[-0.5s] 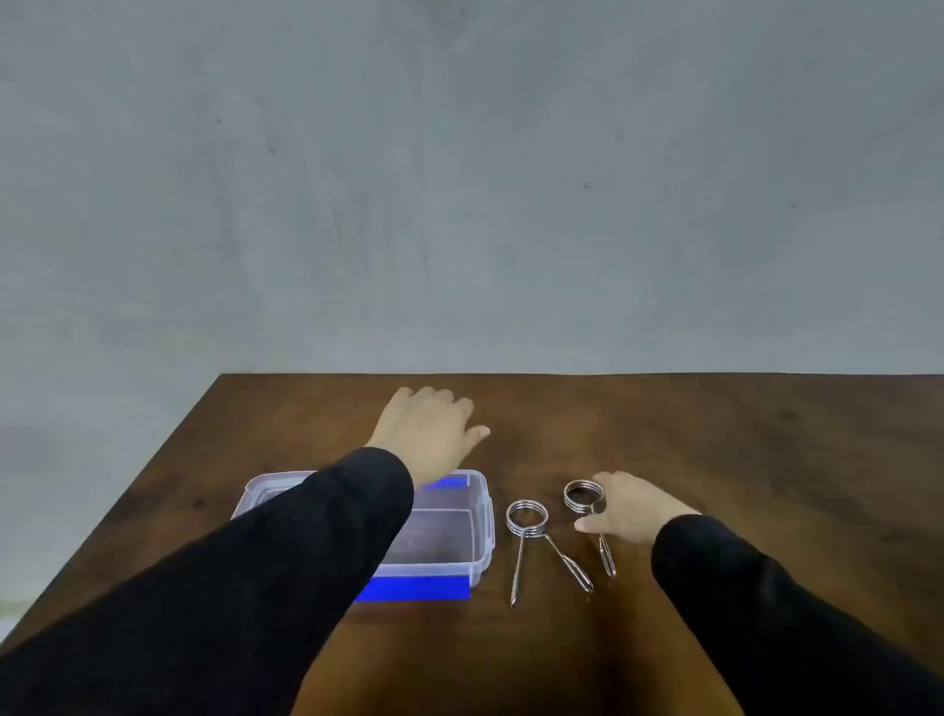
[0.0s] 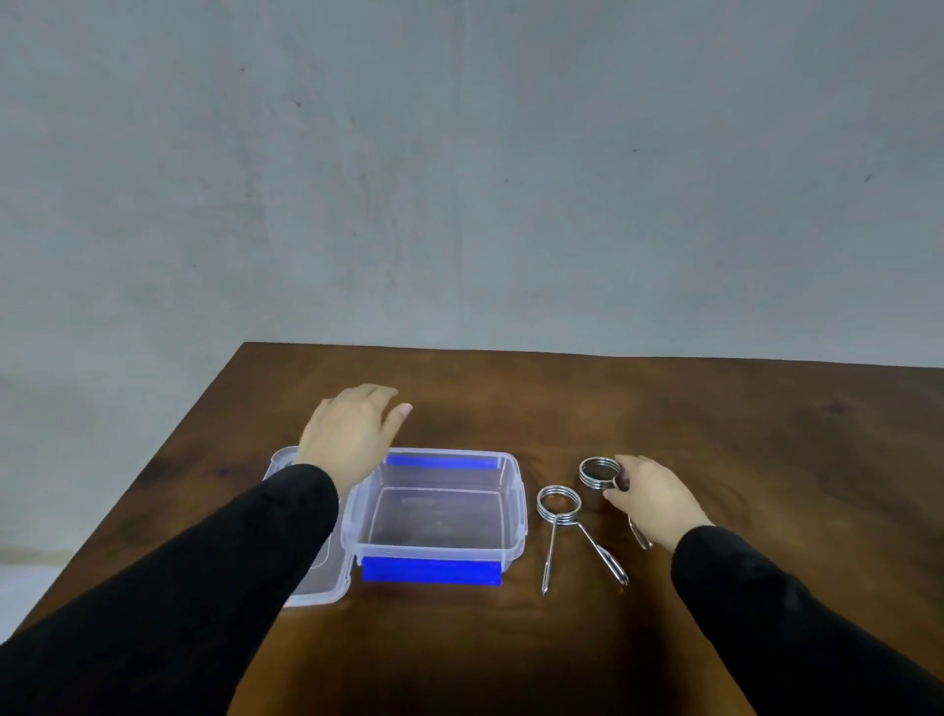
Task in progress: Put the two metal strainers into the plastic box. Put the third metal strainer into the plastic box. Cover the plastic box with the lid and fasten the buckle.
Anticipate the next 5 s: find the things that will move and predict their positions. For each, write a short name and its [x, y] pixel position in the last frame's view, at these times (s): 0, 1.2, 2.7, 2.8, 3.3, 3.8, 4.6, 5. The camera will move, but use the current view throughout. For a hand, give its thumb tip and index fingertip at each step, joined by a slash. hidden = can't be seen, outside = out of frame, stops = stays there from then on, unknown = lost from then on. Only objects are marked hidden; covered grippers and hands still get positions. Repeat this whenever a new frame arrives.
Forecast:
metal coil strainer with two handles: [614, 490] [412, 521] stops
metal coil strainer with two handles: [568, 528] [568, 528] [581, 506] [584, 499] [413, 492] [405, 508] stops
clear plastic lid with label: [317, 539] [317, 539] [317, 539] [317, 539] [317, 539] [317, 539] [317, 539] [309, 513]
left hand: [402, 405]/[391, 396] [340, 494]/[341, 472] [341, 502]/[338, 476] [340, 500]/[339, 476] [340, 498]/[342, 475] [340, 494]/[341, 472] [326, 507]/[329, 493] [313, 591]/[299, 595]
right hand: [608, 492]/[615, 470] [425, 482]/[427, 451] [571, 525]/[593, 485] [577, 514]/[591, 477] [420, 502]/[406, 462] [408, 528]/[394, 486] [497, 468]/[511, 443] [504, 486]/[497, 471]

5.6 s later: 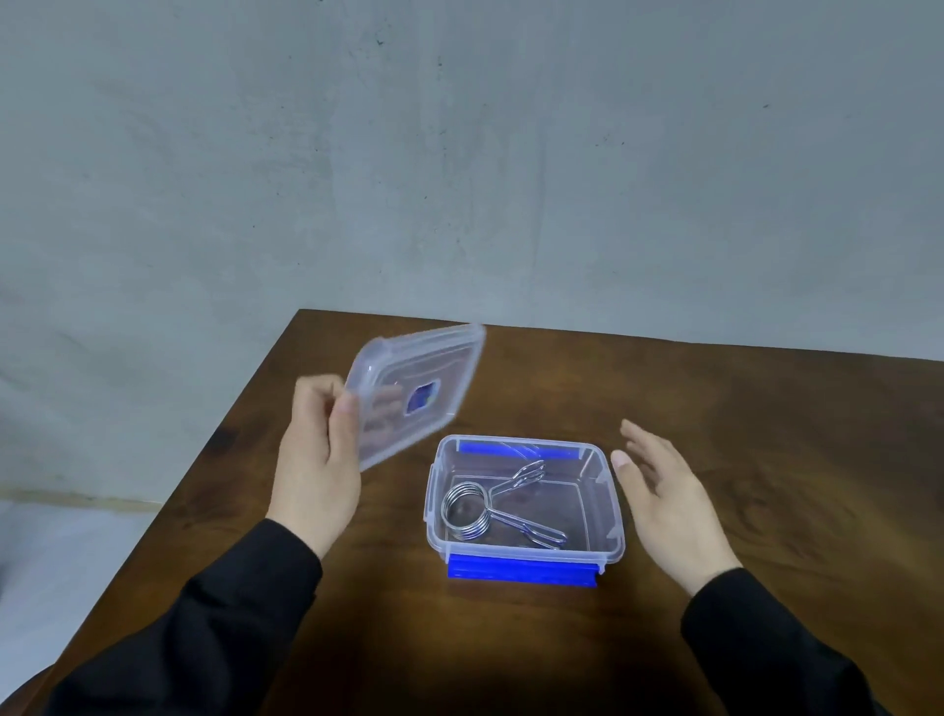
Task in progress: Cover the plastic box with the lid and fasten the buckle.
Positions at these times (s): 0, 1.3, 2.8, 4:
clear plastic lid with label: [413, 396] [523, 493] stops
left hand: [349, 390]/[356, 403] [448, 453]/[444, 440] [476, 426]/[479, 433] [467, 554]/[463, 518]
right hand: [617, 454]/[623, 419] [602, 478]/[602, 481] [569, 434]/[570, 441] [588, 561]/[577, 530]

